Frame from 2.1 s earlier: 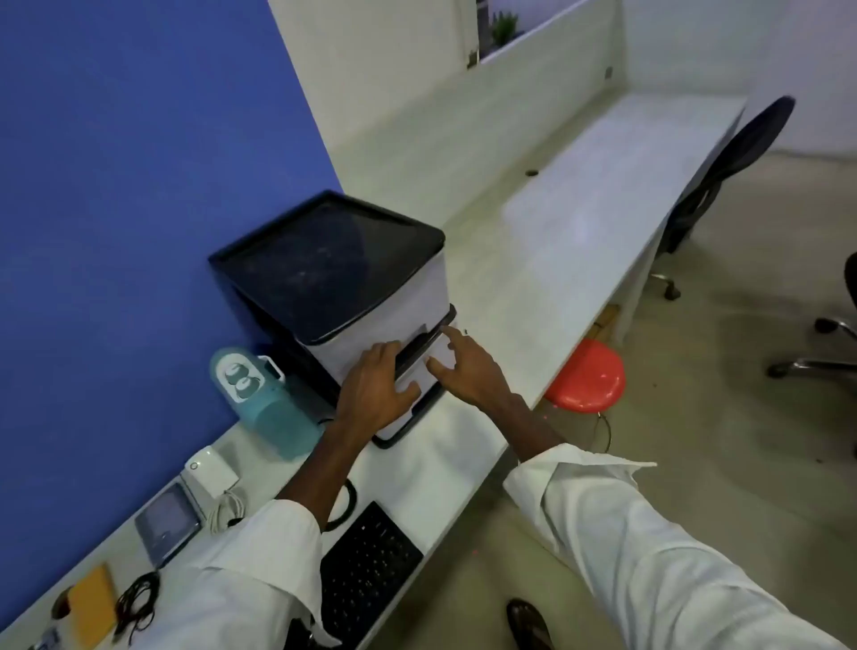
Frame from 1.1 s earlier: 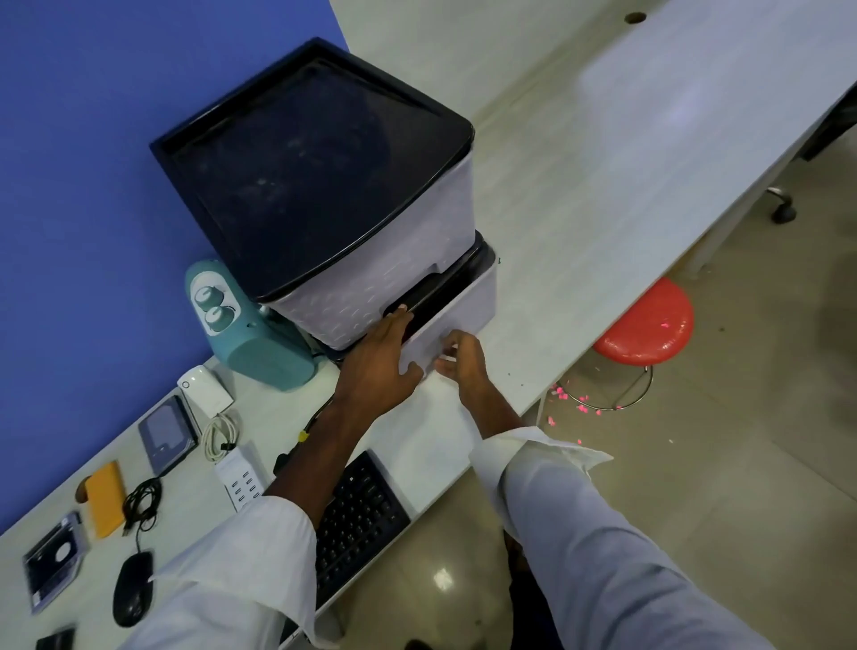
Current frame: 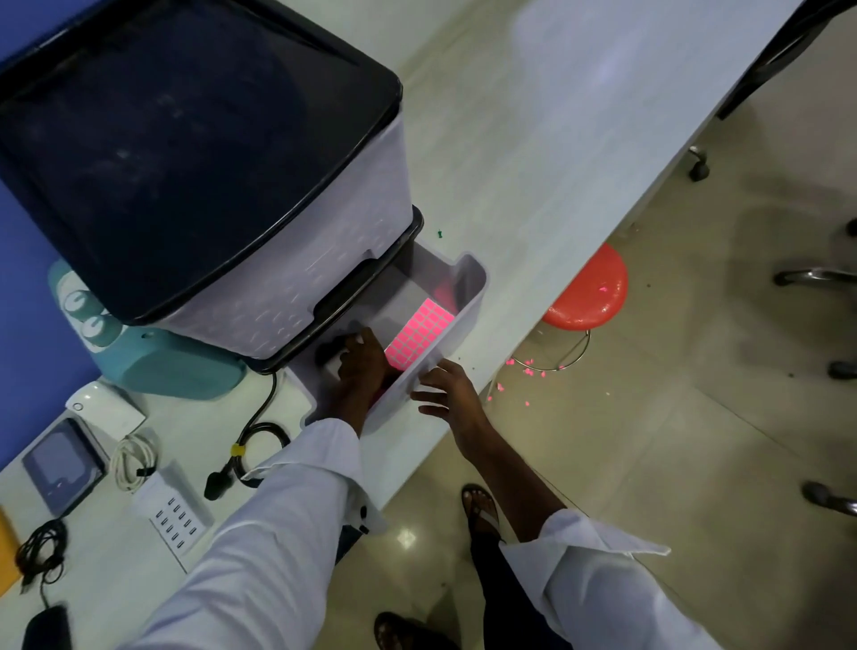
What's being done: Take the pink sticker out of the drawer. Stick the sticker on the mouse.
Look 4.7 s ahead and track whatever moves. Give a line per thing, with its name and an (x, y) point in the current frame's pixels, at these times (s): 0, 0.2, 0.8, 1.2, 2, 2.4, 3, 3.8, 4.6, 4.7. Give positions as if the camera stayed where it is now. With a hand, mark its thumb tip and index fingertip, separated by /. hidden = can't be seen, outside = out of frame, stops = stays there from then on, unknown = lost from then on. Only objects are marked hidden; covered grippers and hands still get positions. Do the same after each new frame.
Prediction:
grey plastic drawer: (402, 335) (402, 333) (418, 327) (401, 297) (414, 294) stops
pink sticker sheet: (415, 338) (415, 334) (384, 324) (276, 415) (36, 625) (46, 577) (100, 543) (102, 544) (92, 550) (98, 551)
left hand: (381, 338)/(366, 329) (387, 336)/(374, 343) (356, 351)/(350, 343) (255, 435)/(257, 424) (26, 637)/(33, 620) (62, 631)/(60, 616) (107, 603)/(86, 603) (114, 607)/(116, 600) (88, 619)/(92, 611) (84, 622)/(85, 613)
right hand: (420, 375)/(424, 364) (419, 379)/(423, 367) (385, 388)/(408, 373) (338, 374)/(368, 338) outside (72, 629)/(76, 624) (128, 596)/(129, 597) (128, 605)/(116, 605) (87, 602)/(94, 615) (88, 617)/(93, 615)

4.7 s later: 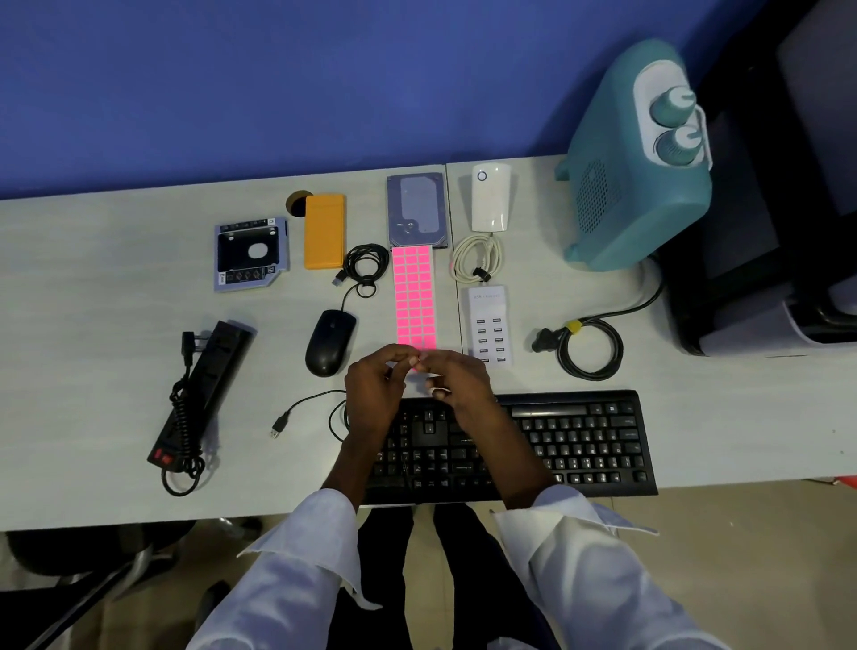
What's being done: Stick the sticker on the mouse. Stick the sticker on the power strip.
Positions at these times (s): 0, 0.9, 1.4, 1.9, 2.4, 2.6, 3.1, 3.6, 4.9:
small pink sticker: (415, 360) (347, 324) (330, 329) (331, 332) hidden hidden hidden hidden hidden
left hand: (408, 359)/(418, 355) (314, 318)/(338, 312) (319, 327)/(342, 316) (322, 329)/(324, 312) (362, 348)/(331, 316) (385, 360)/(375, 334) (400, 373)/(402, 349) (399, 372)/(394, 373) (227, 389)/(173, 360)
right hand: (420, 360)/(419, 360) (347, 327)/(350, 324) (335, 332)/(335, 328) (326, 334)/(355, 339) (420, 359)/(427, 350) (437, 379)/(443, 356) (431, 382)/(443, 357) (412, 378)/(417, 357) (248, 387)/(249, 387)

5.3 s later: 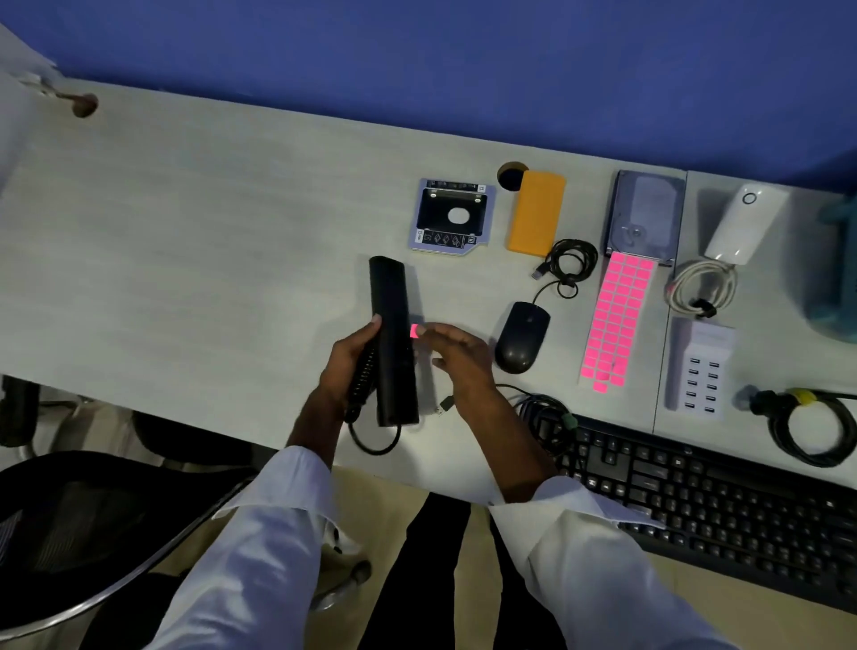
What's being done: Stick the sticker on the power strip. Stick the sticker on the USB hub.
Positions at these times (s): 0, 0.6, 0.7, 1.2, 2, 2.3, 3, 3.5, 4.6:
black power strip: (394, 342) (400, 347) (402, 349) (403, 356) (395, 326) (395, 337) stops
left hand: (387, 320)/(407, 332) (385, 325)/(415, 335) (387, 326)/(414, 335) (393, 333)/(419, 345) (421, 333)/(360, 299) (527, 340)/(513, 298) (603, 375)/(599, 368) (607, 389)/(607, 360) (600, 392)/(602, 384)
right hand: (416, 332)/(419, 327) (402, 332)/(404, 326) (400, 332)/(409, 321) (403, 336)/(429, 306) (518, 363)/(524, 345) (613, 389)/(619, 375) (605, 388)/(632, 373) (600, 381)/(614, 375) (614, 393)/(616, 400)

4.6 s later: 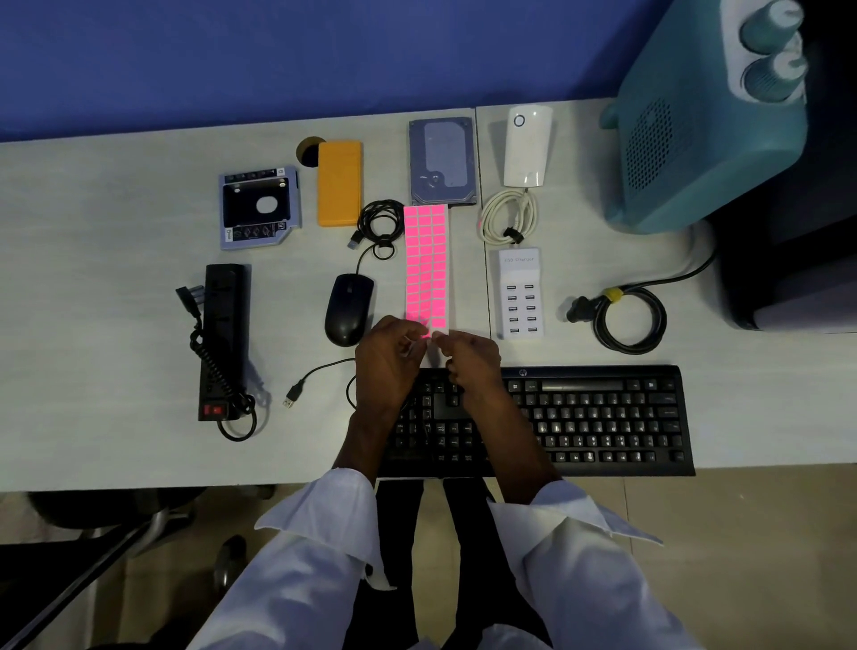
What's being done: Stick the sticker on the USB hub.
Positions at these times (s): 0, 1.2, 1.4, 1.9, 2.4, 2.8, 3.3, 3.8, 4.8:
white USB hub: (521, 293) (521, 293) (521, 293) (521, 282) (506, 287) (504, 291) (503, 290) (511, 273) (516, 295)
small pink sticker: (426, 335) (427, 336) (461, 328) (563, 311) (539, 274) (520, 277) (510, 278) hidden hidden
left hand: (425, 341)/(424, 332) (428, 333)/(429, 331) (458, 327)/(461, 318) (546, 302)/(494, 254) (510, 276)/(510, 265) (496, 284)/(507, 265) (499, 286)/(511, 265) (528, 287)/(500, 249) (434, 330)/(415, 305)
right hand: (436, 338)/(437, 344) (451, 321)/(448, 332) (473, 331)/(470, 326) (562, 317)/(560, 318) (540, 277)/(543, 280) (522, 276)/(529, 276) (512, 272)/(539, 285) (545, 298)/(554, 291) (454, 335)/(464, 319)

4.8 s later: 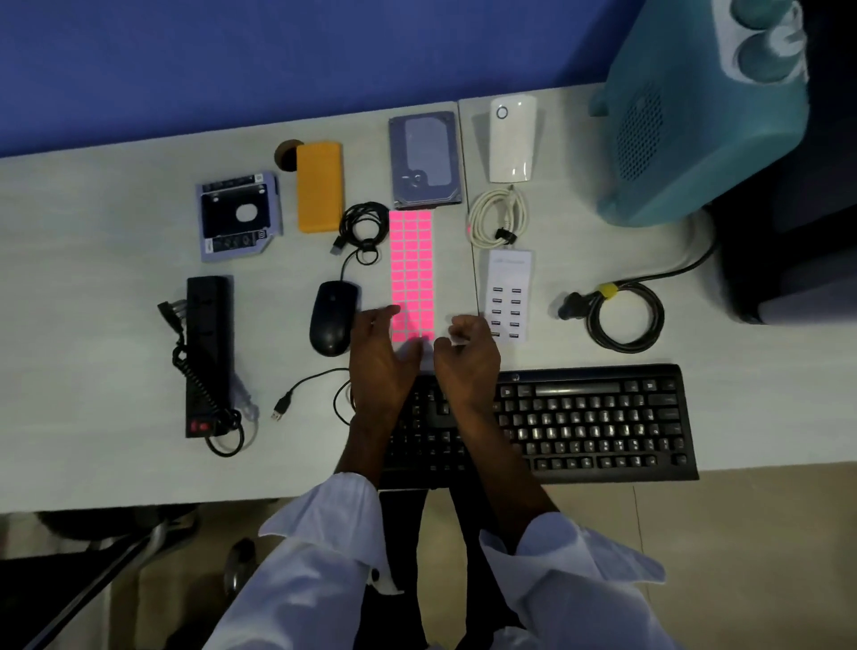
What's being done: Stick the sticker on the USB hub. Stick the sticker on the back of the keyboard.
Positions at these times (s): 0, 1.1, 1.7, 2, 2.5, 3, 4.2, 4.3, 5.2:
pink sticker sheet: (412, 276) (419, 278) (429, 284) stops
black keyboard: (530, 425) (530, 425) (530, 425) (530, 425) (517, 422) (534, 396) (521, 352) (522, 354) (542, 428)
small pink sticker: hidden hidden (426, 368) (472, 388) (539, 466) (572, 472) (548, 355) (544, 357) hidden
left hand: (422, 336)/(401, 311) (414, 341)/(412, 337) (422, 371)/(421, 366) (484, 421)/(469, 378) (493, 508)/(508, 390) (497, 452)/(517, 387) (477, 381)/(494, 354) (480, 385)/(501, 355) (491, 492)/(552, 425)
right hand: (441, 342)/(451, 324) (433, 346)/(437, 335) (433, 369)/(428, 364) (480, 392)/(478, 382) (541, 471)/(539, 462) (564, 472)/(570, 459) (542, 357)/(552, 378) (548, 358)/(549, 382) (584, 466)/(567, 454)

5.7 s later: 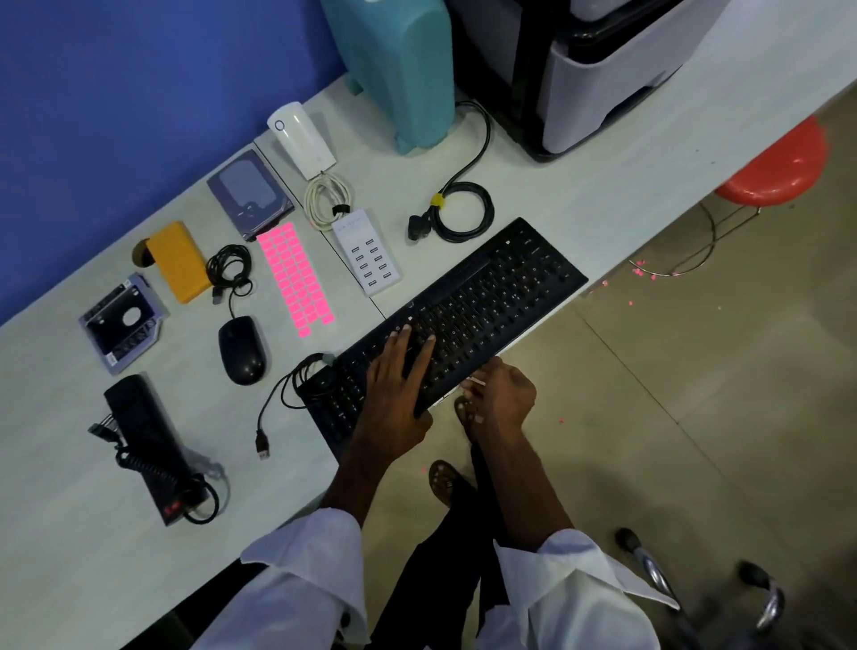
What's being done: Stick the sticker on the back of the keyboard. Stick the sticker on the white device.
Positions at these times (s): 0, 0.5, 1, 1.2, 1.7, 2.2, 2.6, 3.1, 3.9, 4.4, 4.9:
pink sticker sheet: (296, 279) (296, 279) (296, 279) (290, 273) (286, 272) (286, 274) (286, 274) (278, 274) (273, 270) (273, 276) (256, 264)
small pink sticker: hidden hidden hidden hidden hidden hidden hidden hidden (306, 312) (293, 306) (290, 277)
left hand: (430, 415)/(426, 339) (406, 391)/(389, 343) (317, 334)/(300, 322) (329, 332)/(302, 314) (324, 333)/(305, 317) (328, 330)/(308, 319) (328, 326)/(310, 317) (319, 333)/(301, 315) (300, 317)/(300, 313) (287, 311)/(293, 312) (275, 278)/(280, 267)
right hand: (489, 366)/(480, 369) (449, 340)/(442, 346) (346, 327)/(343, 317) (337, 324)/(342, 307) (329, 331)/(337, 318) (335, 321)/(337, 312) (342, 314)/(342, 304) (321, 322)/(324, 318) (322, 315)/(315, 308) (326, 318)/(322, 312) (294, 273)/(292, 268)

